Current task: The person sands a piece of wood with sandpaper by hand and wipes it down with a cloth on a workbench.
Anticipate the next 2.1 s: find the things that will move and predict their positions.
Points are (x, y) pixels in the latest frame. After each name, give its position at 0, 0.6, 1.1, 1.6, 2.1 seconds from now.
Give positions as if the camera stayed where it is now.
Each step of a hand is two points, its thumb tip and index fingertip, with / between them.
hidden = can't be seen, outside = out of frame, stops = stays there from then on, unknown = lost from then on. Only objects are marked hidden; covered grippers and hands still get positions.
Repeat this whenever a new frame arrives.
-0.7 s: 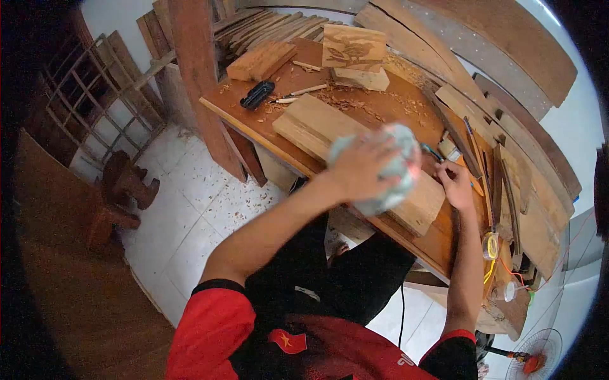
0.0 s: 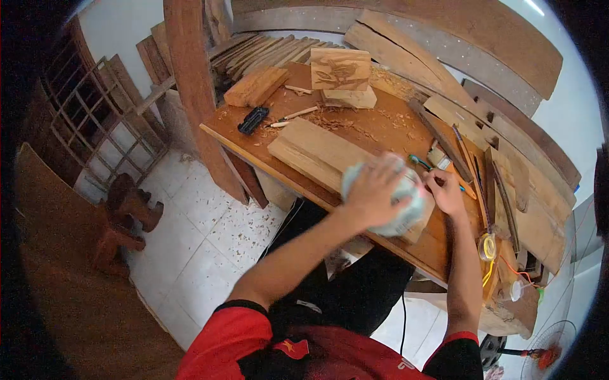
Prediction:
light green cloth: (385, 197) (374, 186) (312, 150) (394, 207) (310, 148)
left hand: (405, 197)/(400, 164) (397, 185)/(387, 155) (332, 142)/(319, 119) (419, 213)/(417, 179) (330, 143)/(318, 120)
right hand: (426, 175)/(429, 184) (426, 176)/(428, 183) (424, 175)/(428, 184) (425, 176)/(428, 183) (410, 189)/(418, 184)

